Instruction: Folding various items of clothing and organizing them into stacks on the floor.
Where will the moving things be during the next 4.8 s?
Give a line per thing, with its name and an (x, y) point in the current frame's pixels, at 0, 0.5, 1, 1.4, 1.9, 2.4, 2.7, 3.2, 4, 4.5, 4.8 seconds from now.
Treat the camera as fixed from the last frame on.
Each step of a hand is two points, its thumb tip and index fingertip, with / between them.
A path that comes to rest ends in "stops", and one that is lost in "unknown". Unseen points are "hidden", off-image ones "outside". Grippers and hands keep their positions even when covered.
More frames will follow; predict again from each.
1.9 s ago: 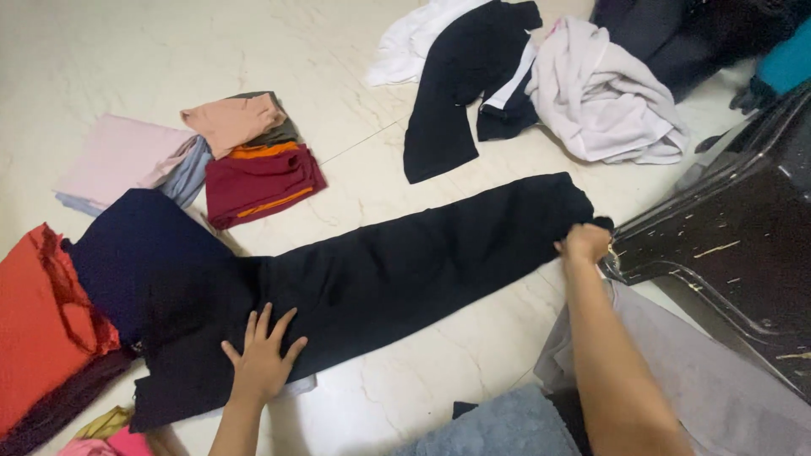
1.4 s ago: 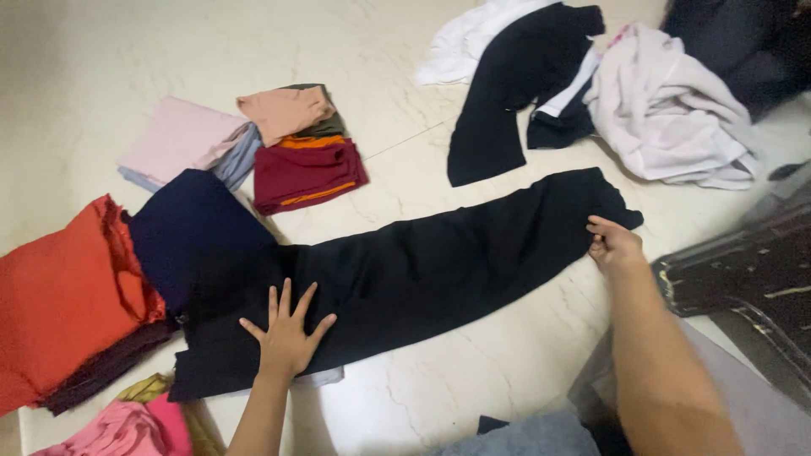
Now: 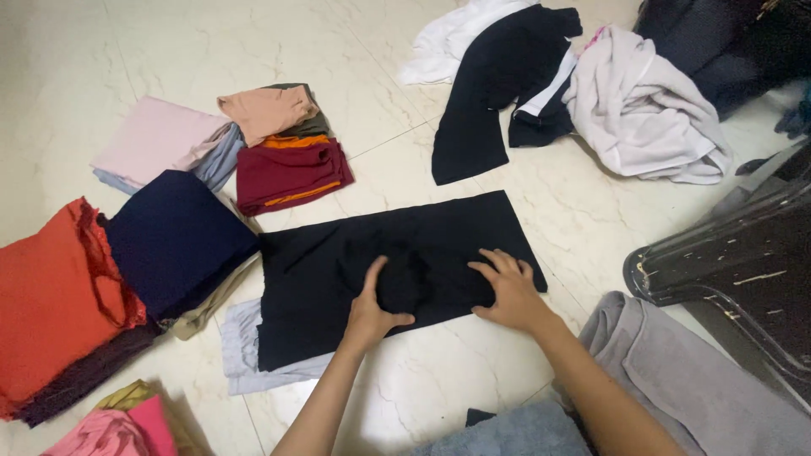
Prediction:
black pants: (399, 276) (390, 273) (415, 281) (445, 278) (405, 278) (417, 271) (421, 275) (403, 277) (194, 116) (164, 144) (153, 145)
folded light grey shorts: (246, 355) (246, 355) (246, 355) (246, 355) (246, 355) (317, 321) (293, 341) (258, 334) stops
left hand: (410, 316)/(373, 255) (323, 323)/(324, 285) (326, 263)/(298, 245) (379, 252)/(409, 254) (381, 292)/(355, 257) (398, 363)/(334, 305) (336, 393)/(297, 317) (345, 300)/(331, 303) (143, 95)/(113, 62) (176, 185)/(154, 177) (258, 179)/(240, 158)
right hand: (475, 310)/(469, 267) (473, 282)/(489, 251) (530, 284)/(519, 242) (507, 280)/(490, 224) (423, 307)/(423, 269) (424, 361)/(399, 294) (426, 358)/(400, 297) (397, 333)/(377, 298) (325, 277)/(336, 243) (311, 273)/(318, 234) (320, 260)/(331, 229)

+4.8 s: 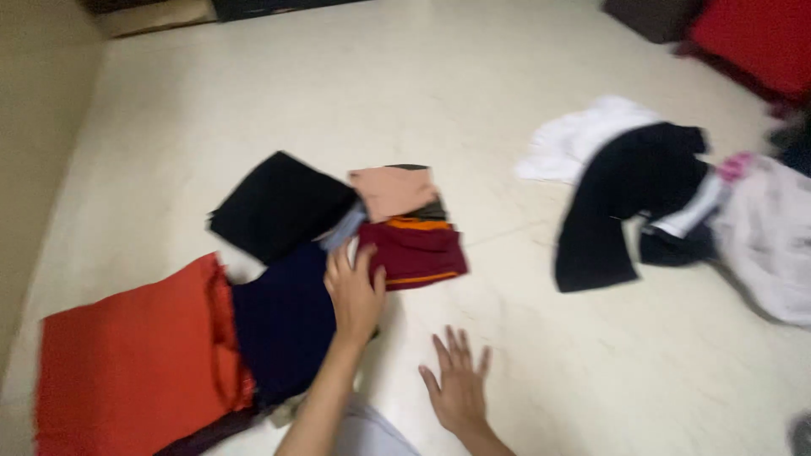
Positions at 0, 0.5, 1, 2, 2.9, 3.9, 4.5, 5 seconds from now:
black T-shirt with white side panels: (630, 190) (630, 190) (611, 231) (548, 435) outside (560, 365) (509, 374) (606, 221)
left hand: (379, 270)/(368, 246) (516, 383)/(483, 346) (505, 387)/(478, 346) (478, 407)/(472, 403) (423, 417)/(404, 386) (639, 354)/(596, 345) unknown
right hand: (423, 369)/(439, 335) (593, 309)/(602, 290) (555, 330)/(550, 322) (618, 436)/(632, 385) (528, 430)/(515, 399) outside outside unknown

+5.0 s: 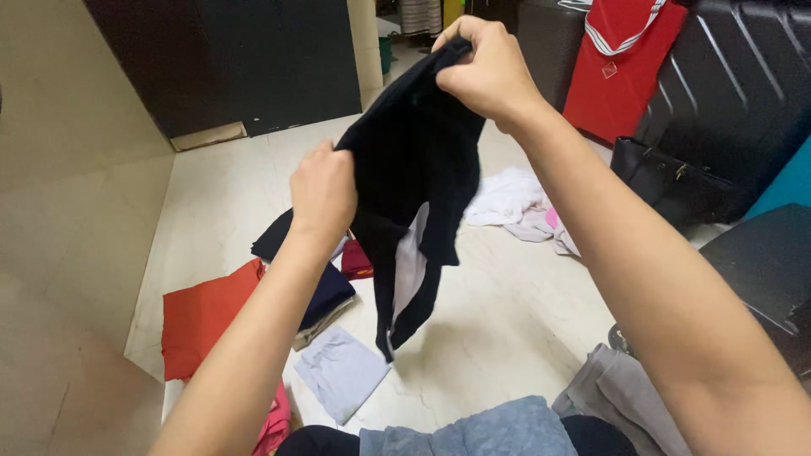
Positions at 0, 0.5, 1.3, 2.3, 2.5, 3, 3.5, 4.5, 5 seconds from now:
black T-shirt with white side panels: (412, 177) (456, 213) (347, 178) (476, 302) (475, 309) (458, 326) (470, 315) (492, 336) (484, 337)
left hand: (347, 169)/(351, 167) (438, 216)/(389, 220) (248, 139)/(244, 122) (424, 351)/(415, 324) (396, 354)/(381, 327) (469, 363)/(483, 337) (424, 343)/(423, 320) (454, 355)/(431, 333) (435, 360)/(425, 331)
right hand: (443, 70)/(441, 58) (416, 90)/(449, 61) (449, 90)/(455, 92) (492, 358)/(504, 325) (493, 376)/(508, 348) (548, 384)/(582, 375) (589, 333)/(604, 322) (517, 352)/(535, 321) (515, 350)/(537, 321)

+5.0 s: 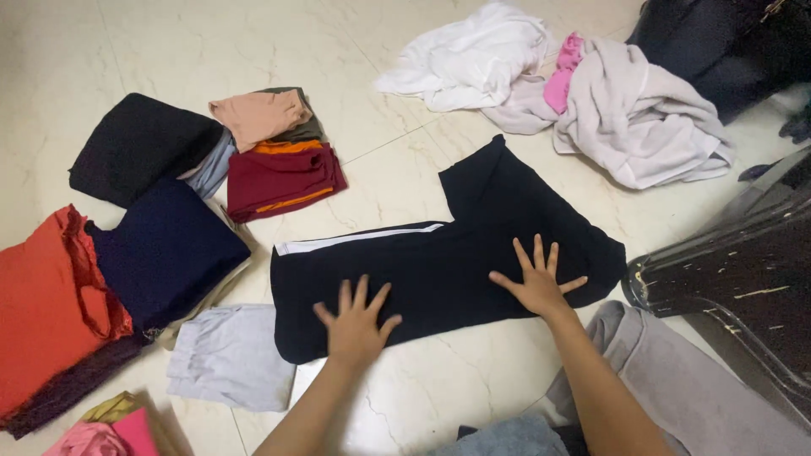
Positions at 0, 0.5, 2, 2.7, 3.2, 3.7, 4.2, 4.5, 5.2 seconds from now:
black T-shirt with white side panels: (450, 272) (443, 278) (434, 279) (418, 303) (407, 304) (409, 305) (483, 290) (460, 294) (437, 298)
left hand: (388, 312)/(373, 273) (396, 297)/(385, 276) (495, 312)/(496, 248) (457, 282)/(470, 268) (413, 294)/(434, 286) (432, 287)/(412, 251) (421, 343)/(408, 297) (392, 285)/(405, 276) (416, 312)/(403, 274)
right hand: (488, 283)/(515, 241) (464, 304)/(490, 255) (542, 265)/(554, 255) (507, 301)/(515, 255) (450, 280)/(471, 239) (477, 298)/(498, 254) (568, 283)/(557, 243) (491, 278)/(481, 234) (434, 289)/(440, 258)

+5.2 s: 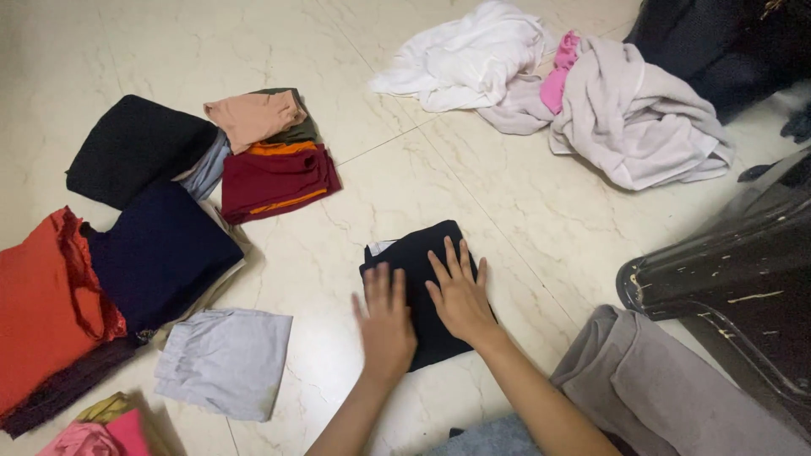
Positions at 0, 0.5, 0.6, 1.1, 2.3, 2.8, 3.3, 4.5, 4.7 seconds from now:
black T-shirt with white side panels: (424, 298) (427, 294) (428, 294) (378, 324) (1, 338) outside stops
pale lilac-grey towel: (637, 114) (637, 114) (637, 114) (637, 114) (637, 114) (637, 114) (634, 121) (413, 322) (413, 312)
left hand: (407, 311)/(392, 273) (421, 316)/(400, 281) (412, 312)/(374, 282) (344, 322)/(354, 323) (72, 387)/(34, 354) (388, 293)/(374, 264) (438, 291)/(407, 258) (387, 375)/(367, 323) (428, 419)/(421, 361)
right hand: (424, 288)/(431, 256) (428, 292)/(432, 257) (428, 292)/(433, 256) (410, 315)/(414, 276) (133, 346)/(129, 317) (433, 253)/(438, 237) (572, 196)/(580, 188) (410, 349)/(405, 348) (432, 252)/(435, 249)

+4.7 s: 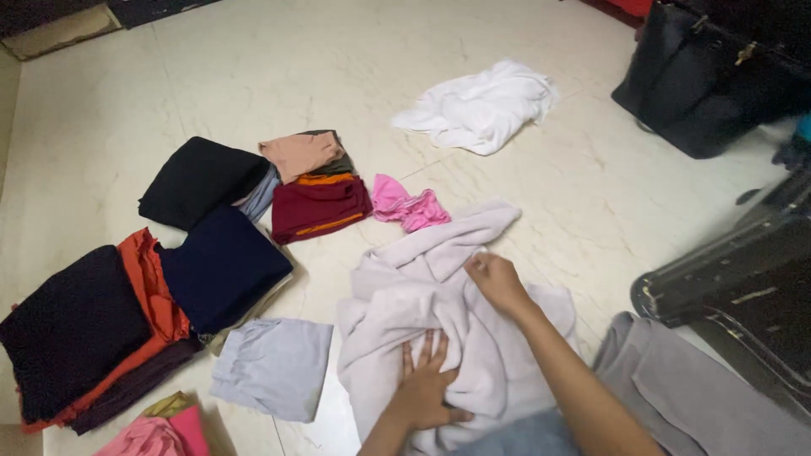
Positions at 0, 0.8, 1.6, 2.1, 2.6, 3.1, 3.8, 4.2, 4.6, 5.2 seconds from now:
pale lilac-grey towel: (450, 323) (452, 329) (478, 324) (478, 324) (478, 324) (478, 324) (478, 324) (478, 324) (478, 324) (468, 325)
small bright pink shorts: (408, 205) (404, 183) (426, 330) (408, 344) (435, 338) (432, 346) (282, 326) (227, 266) (237, 260) (227, 269)
left hand: (469, 423)/(458, 370) (442, 363)/(444, 340) (382, 344)/(364, 327) (379, 377)/(364, 308) (399, 349)/(395, 343) (375, 353)/(386, 359) (279, 355)/(247, 348) (246, 291)/(218, 273) (263, 288)/(232, 276) (240, 319)/(190, 323)
right hand: (466, 268)/(467, 266) (439, 172)/(409, 164) (470, 293)/(461, 274) (390, 371)/(376, 343) (462, 317)/(470, 300) (487, 320)/(480, 326) (303, 307)/(275, 306) (198, 234)/(188, 229) (215, 278)/(211, 257) (373, 316)/(370, 299)

